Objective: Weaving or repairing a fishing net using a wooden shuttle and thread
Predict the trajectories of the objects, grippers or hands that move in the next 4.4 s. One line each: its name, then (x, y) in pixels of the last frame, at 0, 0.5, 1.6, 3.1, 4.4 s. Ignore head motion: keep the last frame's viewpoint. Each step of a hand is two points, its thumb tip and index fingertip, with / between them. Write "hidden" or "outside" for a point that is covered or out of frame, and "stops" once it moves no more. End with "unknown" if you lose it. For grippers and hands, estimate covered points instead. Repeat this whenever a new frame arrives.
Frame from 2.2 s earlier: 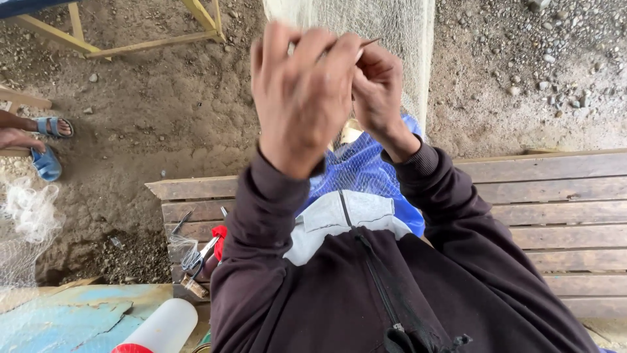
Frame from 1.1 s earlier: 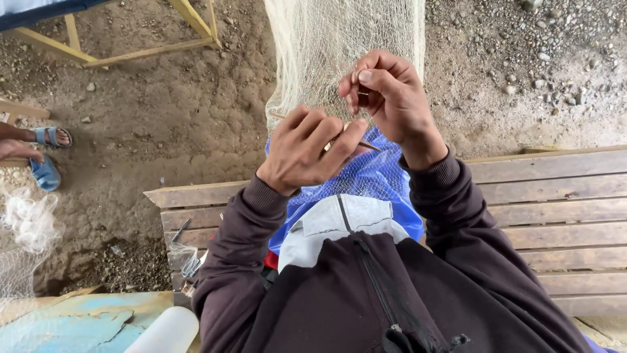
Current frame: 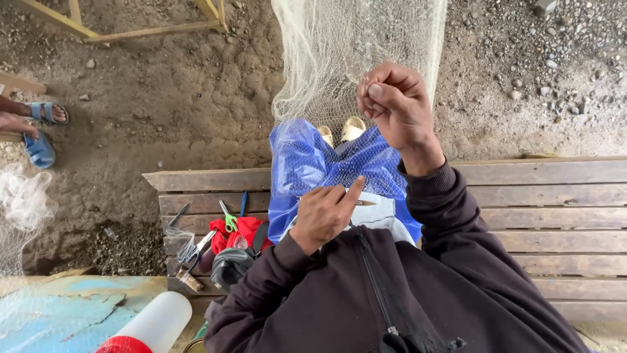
wooden netting shuttle: (338, 201) (336, 181) (346, 69) (349, 87) (347, 188)
white fishing net: (353, 64) (353, 63) (379, 38) (368, 37) (358, 63)
left hand: (348, 190)/(362, 176) (351, 175)/(360, 159) (367, 67)/(364, 62) (386, 91)/(376, 91) (366, 179)/(380, 163)
right hand: (369, 88)/(370, 94) (374, 82)/(370, 90) (421, 70)/(409, 75) (403, 59)/(409, 63) (390, 83)/(391, 89)

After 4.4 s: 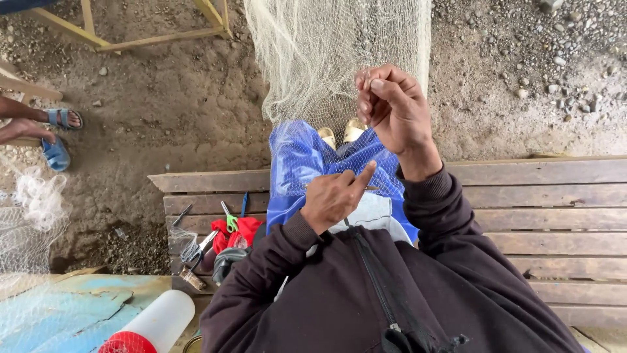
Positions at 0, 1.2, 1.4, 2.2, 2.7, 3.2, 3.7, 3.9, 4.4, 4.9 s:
wooden netting shuttle: (341, 187) (317, 161) (295, 145) (345, 66) (320, 128) (350, 77) (297, 132) (279, 150) (385, 160) (394, 172)
white fishing net: (341, 64) (326, 54) (329, 55) (339, 35) (349, 38) (352, 38) (347, 42) (346, 46) (338, 44) (328, 40)
left hand: (360, 179)/(373, 162) (333, 169)/(336, 155) (307, 149)/(323, 149) (356, 71)/(347, 45) (355, 132)/(364, 132) (359, 81)/(366, 64) (386, 200)/(396, 188) (323, 124)/(304, 83) (416, 154)/(430, 122) (431, 180)/(438, 138)
right hand: (373, 83)/(374, 88) (371, 54)/(363, 57) (380, 55)/(372, 59) (384, 60)/(376, 66) (382, 56)/(375, 63) (393, 70)/(385, 69) (394, 54)/(389, 58) (391, 54)/(386, 59) (364, 41)/(370, 29) (345, 25)/(347, 22)

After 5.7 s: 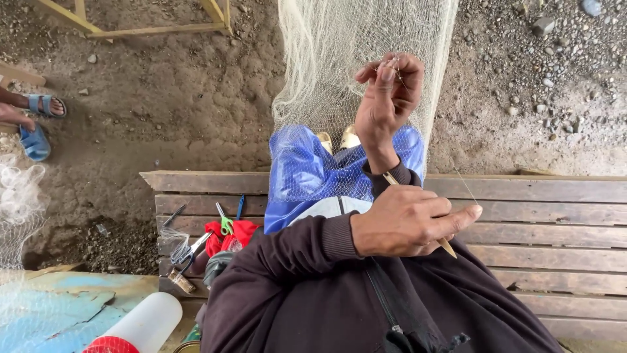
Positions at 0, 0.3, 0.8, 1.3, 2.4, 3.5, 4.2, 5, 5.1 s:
wooden netting shuttle: (419, 214) (411, 213) (348, 212) (335, 221) (345, 244) (344, 218) (333, 185) hidden hidden
white fishing net: (358, 64) (353, 66) (334, 64) (312, 70) (321, 83) (334, 70) (332, 67) (314, 107) (312, 111)
left hand: (449, 224)/(478, 209) (443, 220)/(468, 201) (375, 212)/(395, 190) (371, 225)/(387, 201) (382, 258)/(407, 251) (370, 220)/(393, 201) (357, 186)/(352, 158) (242, 216)/(229, 213) (245, 225)/(232, 222)
right hand: (391, 70)/(392, 66) (384, 69)/(385, 64) (394, 71)/(392, 62) (378, 74)/(378, 73) (351, 139)/(350, 140) (384, 87)/(387, 73) (374, 55)/(373, 50) unknown

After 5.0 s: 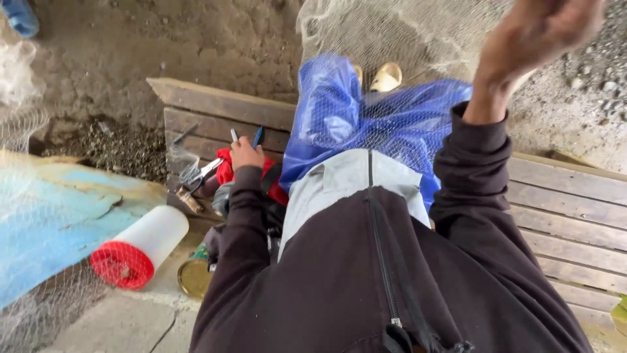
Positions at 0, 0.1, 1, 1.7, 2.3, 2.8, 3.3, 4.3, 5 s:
white fishing net: (397, 41) (391, 46) (471, 30) (530, 22) (523, 33) (534, 18) (545, 11) (467, 6) (460, 45)
green-handled scissors: (237, 143) (237, 143) (237, 143) (241, 147) (372, 160) (539, 124) (536, 106) (246, 148) (260, 151)
left hand: (259, 146)/(246, 140) (261, 155)/(248, 149) (251, 156)/(239, 154) (247, 155)/(240, 154) (367, 171)/(379, 142) (521, 134)/(524, 135) (530, 120)/(538, 118) (250, 153)/(244, 153) outside

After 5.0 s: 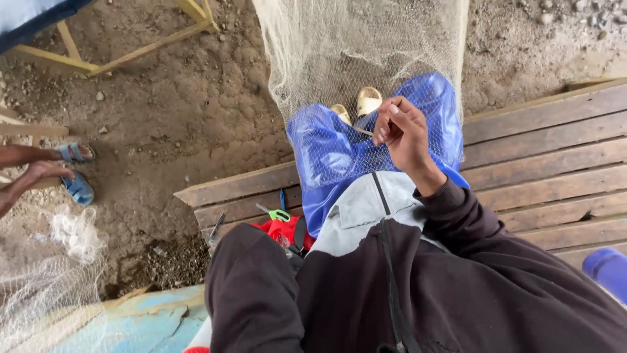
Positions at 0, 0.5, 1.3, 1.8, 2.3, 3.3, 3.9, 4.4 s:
wooden netting shuttle: (366, 132) (366, 132) hidden hidden hidden (231, 52) (231, 41) (286, 22)
white fishing net: (364, 59) (359, 55) (357, 45) (347, 41) (343, 40) (362, 35) (365, 30) (375, 19)
left hand: (43, 184)/(68, 173) (67, 171)/(74, 173) (362, 184)/(364, 184) (339, 200)/(339, 188) (233, 239)/(238, 245) (244, 25)/(235, 26) (243, 22)/(232, 19) (323, 19)/(324, 10)
right hand: (388, 106)/(382, 111) (387, 108)/(376, 111) (353, 139)/(345, 144) (314, 151)/(307, 154) (291, 107)/(280, 106) (260, 108)/(259, 113) (254, 115)/(259, 122) (283, 123)/(277, 124)

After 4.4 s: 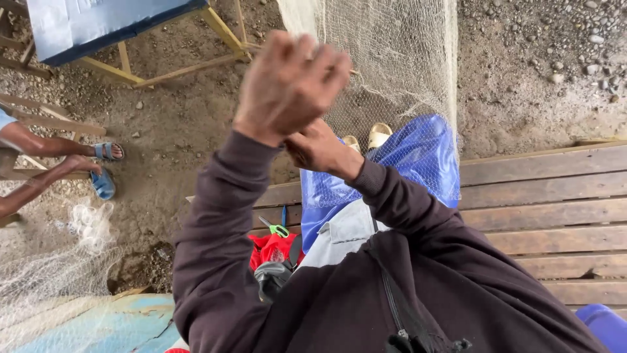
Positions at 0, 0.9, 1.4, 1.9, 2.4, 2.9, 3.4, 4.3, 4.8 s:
wooden netting shuttle: (302, 59) (361, 182) (417, 195) (418, 196) (301, 173) (295, 91) (297, 88) (306, 88) (346, 113)
white fishing net: (382, 64) (367, 55) (356, 54) (363, 55) (367, 56) (372, 55) (375, 51) (381, 52) (385, 44)
left hand: (334, 59)/(334, 53) (390, 187)/(402, 160) (448, 189)/(455, 179) (447, 190)/(456, 178) (335, 179)/(338, 155) (315, 83)/(323, 77) (329, 64)/(323, 74) (344, 79)/(342, 82) (384, 134)/(394, 122)
right hand: (294, 142)/(288, 141) (395, 102)/(386, 104) (406, 68)/(404, 69) (400, 75)/(395, 73) (403, 65)/(402, 67) (371, 85)/(364, 87) (363, 84)/(356, 91) (381, 72)/(379, 79) (375, 76)/(376, 79)

